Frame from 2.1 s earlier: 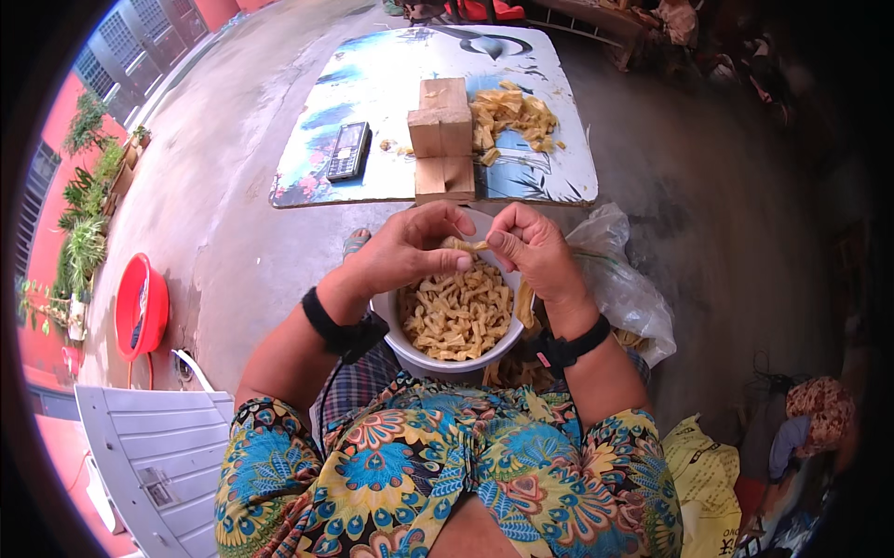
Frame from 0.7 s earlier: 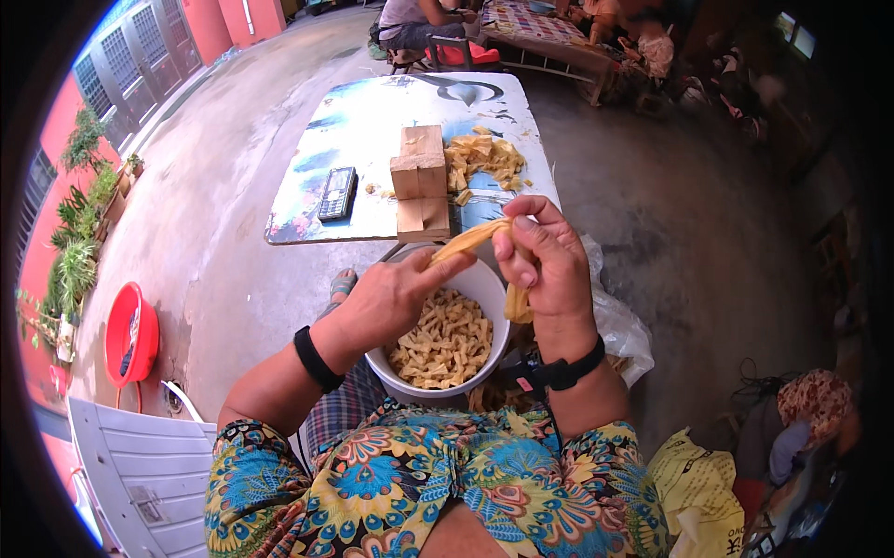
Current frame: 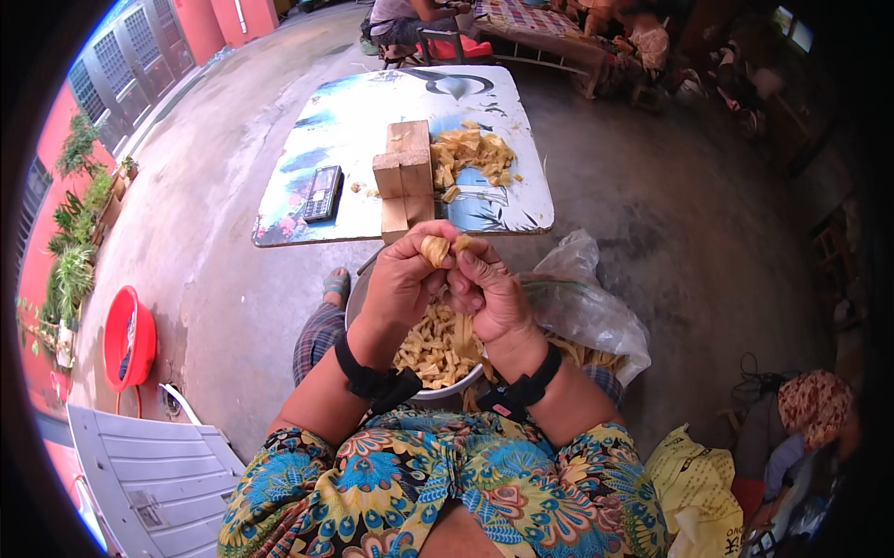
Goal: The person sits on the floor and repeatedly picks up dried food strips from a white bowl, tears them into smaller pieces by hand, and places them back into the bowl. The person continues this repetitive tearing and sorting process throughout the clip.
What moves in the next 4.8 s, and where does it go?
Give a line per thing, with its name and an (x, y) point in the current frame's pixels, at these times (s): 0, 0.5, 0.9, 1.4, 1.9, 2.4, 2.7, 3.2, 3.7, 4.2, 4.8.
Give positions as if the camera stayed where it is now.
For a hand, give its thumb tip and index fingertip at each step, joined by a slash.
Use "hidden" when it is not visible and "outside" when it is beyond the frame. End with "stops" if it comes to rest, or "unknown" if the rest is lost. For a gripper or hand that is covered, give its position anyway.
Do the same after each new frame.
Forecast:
long yellow tofu skin strip: (447, 250) (454, 275) (476, 264) (442, 270) (423, 209) (457, 256) (484, 246) (453, 244) (460, 256) (445, 290) (464, 271)
left hand: (438, 251)/(446, 251) (438, 284)/(438, 282) (422, 293)/(428, 292) (424, 274)/(414, 269) (395, 211)/(386, 210) (398, 244)/(407, 226) (413, 288)/(449, 265) (432, 258)/(456, 214) (455, 264)/(469, 251) (439, 301)/(435, 299) (414, 280)/(430, 288)
right hand: (466, 258)/(464, 254) (460, 287)/(469, 267) (496, 251)/(500, 257) (454, 256)/(459, 260) (438, 202)/(442, 203) (482, 265)/(479, 257) (536, 232)/(524, 221) (453, 285)/(450, 275) (471, 254)/(470, 258) (461, 293)/(469, 289) (491, 254)/(494, 262)

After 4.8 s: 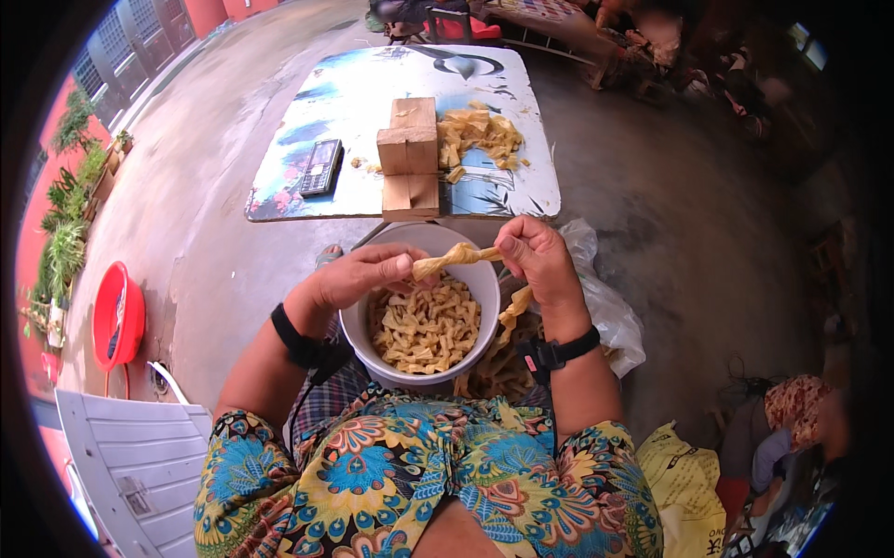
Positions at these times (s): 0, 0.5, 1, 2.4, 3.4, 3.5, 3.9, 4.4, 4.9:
long yellow tofu skin strip: (469, 254) (437, 250) (451, 202) (443, 239) (453, 261) (451, 260) (534, 203) (419, 228) (416, 180)
left hand: (417, 261)/(432, 270) (415, 248)/(408, 247) (404, 210)/(396, 197) (448, 246)/(460, 232) (426, 271)/(432, 254) (436, 263)/(440, 251) (367, 207)/(355, 208) (398, 228)/(395, 226) (398, 178)/(395, 180)
right hand: (499, 238)/(500, 247) (456, 237)/(460, 244) (461, 195)/(464, 199) (461, 241)/(461, 240) (481, 238)/(482, 246) (469, 242)/(471, 249) (541, 194)/(537, 202) (440, 214)/(444, 215) (433, 171)/(437, 174)

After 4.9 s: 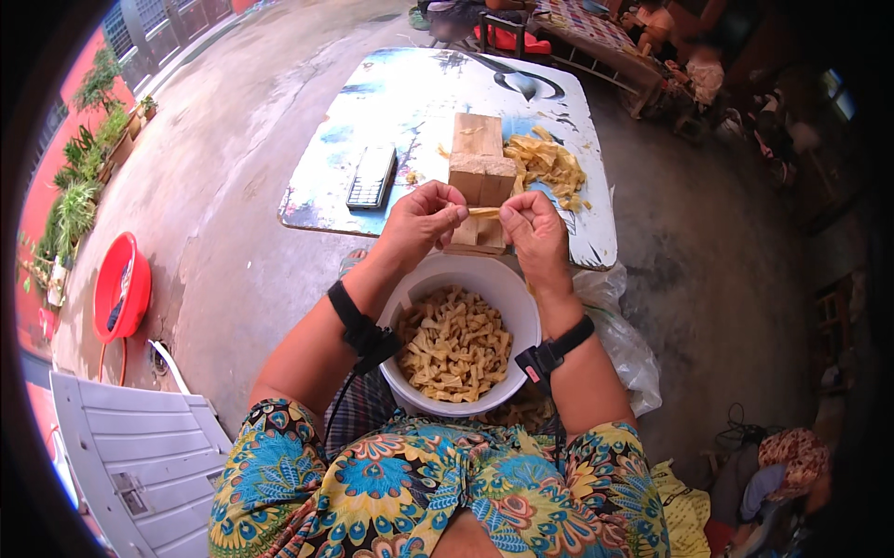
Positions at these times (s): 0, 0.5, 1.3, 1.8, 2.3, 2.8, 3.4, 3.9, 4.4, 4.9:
long yellow tofu skin strip: (483, 212) (536, 284) (529, 287) (510, 290) (521, 328) (548, 328) (511, 304) (503, 225) (515, 305) (541, 282)
left hand: (465, 207)/(459, 208) (497, 279)/(530, 245) (516, 295)/(537, 262) (514, 298)/(533, 282) (513, 330)/(513, 328) (507, 335)/(498, 360) (496, 302)/(487, 297) (461, 228)/(448, 225) (467, 294)/(484, 279) (511, 320)/(540, 267)
right hand: (503, 206)/(506, 209) (542, 288)/(538, 287) (528, 332)/(525, 322) (522, 299)/(525, 301) (531, 338)/(541, 329) (581, 315)/(580, 315) (524, 297)/(528, 297) (513, 223)/(516, 227) (538, 317)/(530, 317) (547, 331)/(540, 323)

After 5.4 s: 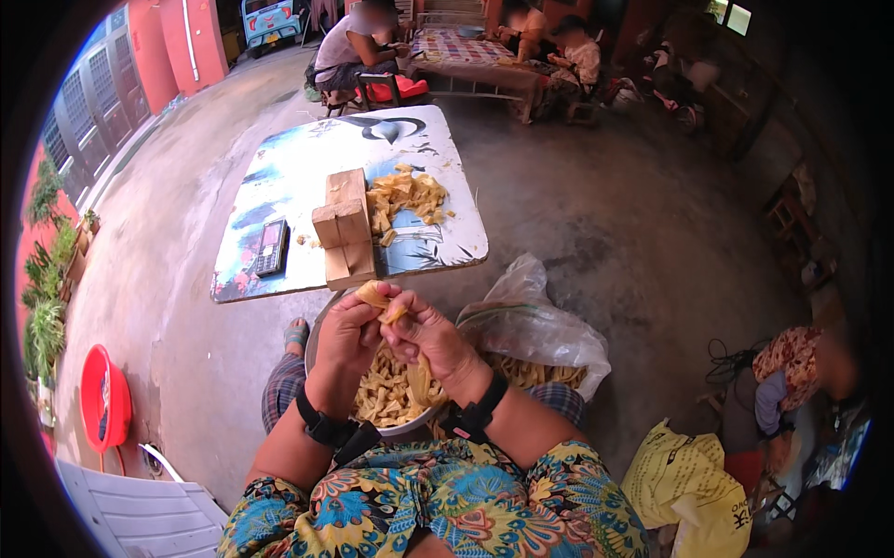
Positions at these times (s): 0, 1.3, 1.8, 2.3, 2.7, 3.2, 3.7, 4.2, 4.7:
long yellow tofu skin strip: (383, 303) (425, 322) (383, 310) (355, 258) (378, 255) (401, 323) (408, 328) (431, 305) (411, 287)
left hand: (377, 303)/(391, 281) (379, 349)/(389, 356) (365, 311)/(361, 309) (341, 262)/(339, 262) (323, 259)/(320, 262) (396, 311)/(403, 296) (365, 320)/(368, 317) (382, 350)/(414, 327) (403, 322)/(420, 268)
right hand: (401, 315)/(399, 317) (445, 294)/(450, 300) (398, 312)/(405, 309) (370, 252)/(375, 252) (383, 251)/(388, 252) (400, 321)/(400, 316) (425, 333)/(418, 324) (462, 279)/(451, 276) (420, 318)/(403, 302)

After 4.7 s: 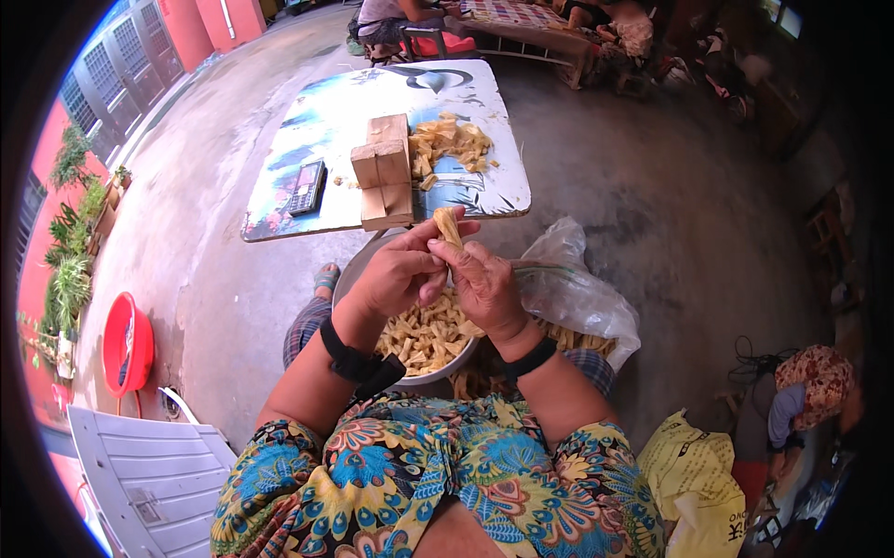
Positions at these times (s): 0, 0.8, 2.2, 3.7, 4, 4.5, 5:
long yellow tofu skin strip: (448, 229) (447, 236) (427, 266) (441, 247) (430, 237) (439, 240) (422, 273)
left hand: (437, 264)/(459, 210) (451, 244)/(462, 224) (418, 265)/(414, 263) (400, 281)/(436, 255) (419, 272)/(436, 218) (429, 244)/(438, 237) (412, 283)/(418, 274)
right hand: (454, 261)/(438, 243) (462, 235)/(464, 231) (436, 262)/(447, 261) (456, 251)/(457, 252) (434, 271)/(422, 263) (449, 246)/(445, 240) (438, 282)/(444, 273)

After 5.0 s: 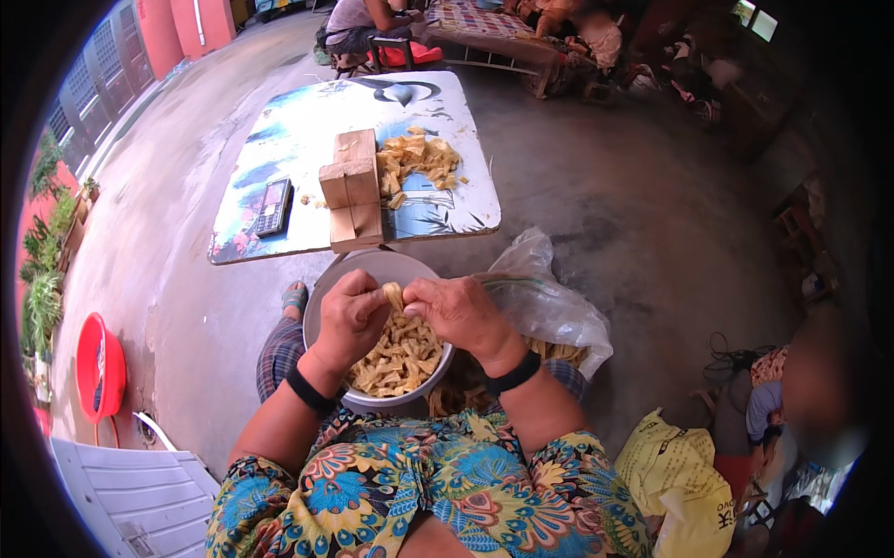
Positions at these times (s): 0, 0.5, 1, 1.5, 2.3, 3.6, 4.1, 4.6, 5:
long yellow tofu skin strip: (395, 296) (408, 310) (408, 317) (405, 299) (446, 253) (487, 269) (442, 282) (450, 274) (433, 273)
left hand: (386, 306)/(391, 298) (403, 314)/(410, 310) (407, 326)/(406, 337) (390, 310)/(402, 290) (362, 268)/(378, 254) (424, 298)/(444, 286) (424, 312)/(460, 265) (435, 273)/(449, 258) (438, 283)/(452, 266)
right hand: (412, 305)/(418, 296) (416, 312)/(420, 301) (418, 319)/(420, 313) (423, 282)/(428, 285) (440, 269)/(425, 271) (469, 285)/(450, 289) (450, 311)/(433, 302) (468, 281)/(458, 281) (448, 275)/(452, 273)

